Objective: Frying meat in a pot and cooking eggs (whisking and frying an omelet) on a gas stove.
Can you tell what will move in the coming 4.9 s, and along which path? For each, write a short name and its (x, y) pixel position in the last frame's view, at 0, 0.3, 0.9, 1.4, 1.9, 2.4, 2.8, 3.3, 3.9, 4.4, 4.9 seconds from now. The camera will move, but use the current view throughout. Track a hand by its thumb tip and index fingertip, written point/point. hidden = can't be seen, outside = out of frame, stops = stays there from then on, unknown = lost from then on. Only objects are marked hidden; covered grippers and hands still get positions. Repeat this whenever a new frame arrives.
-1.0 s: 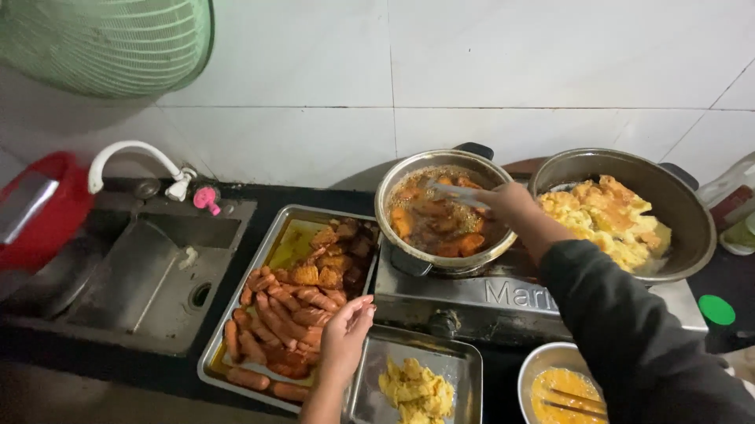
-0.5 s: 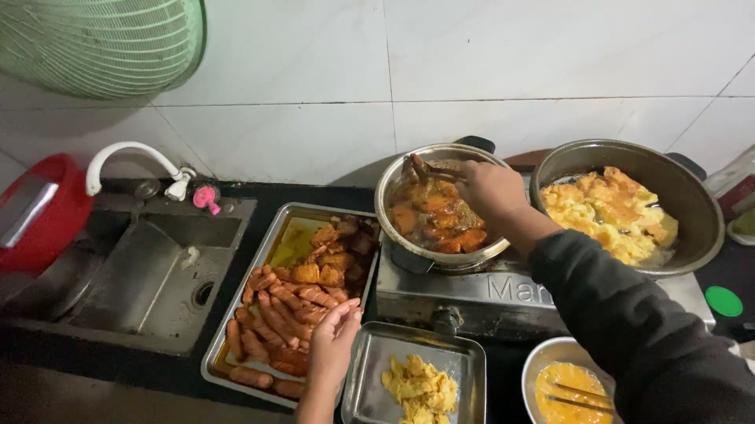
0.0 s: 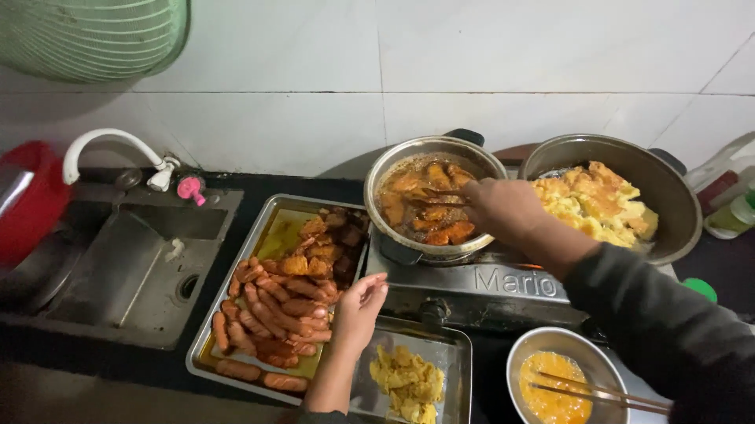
metal tongs: (444, 197) (444, 189) (497, 202) (493, 206) (494, 213) (489, 209) (490, 204) (466, 209) (492, 204) (492, 185) (464, 172)
left hand: (383, 288)/(386, 277) (381, 292)/(384, 281) (379, 296)/(378, 282) (387, 293)/(386, 279) (385, 292)/(385, 278) (373, 298)/(371, 282) (381, 297)/(378, 281) (387, 295)/(384, 281) (388, 295)/(386, 281) (381, 300)/(380, 286) (357, 307)/(360, 293)
right hand: (463, 203)/(476, 205) (466, 200)/(481, 201) (504, 211)/(524, 200) (509, 205)/(523, 197) (505, 222)/(513, 201) (517, 218)/(502, 204) (520, 204)/(525, 193) (483, 222)/(497, 210) (504, 210)/(520, 198) (501, 192)/(518, 181) (470, 173)/(487, 177)

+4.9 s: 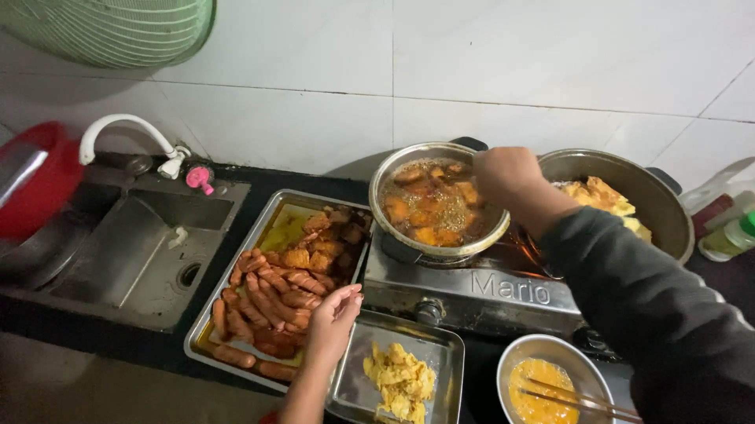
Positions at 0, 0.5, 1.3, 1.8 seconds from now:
metal tongs: (468, 175) (442, 172) (443, 170) (461, 177)
left hand: (357, 299)/(360, 286) (350, 304)/(352, 291) (397, 272)/(395, 266) (393, 276)/(395, 267)
right hand: (474, 177)/(491, 182) (447, 176)/(462, 175) (454, 180)/(465, 174) (459, 182)/(477, 184)

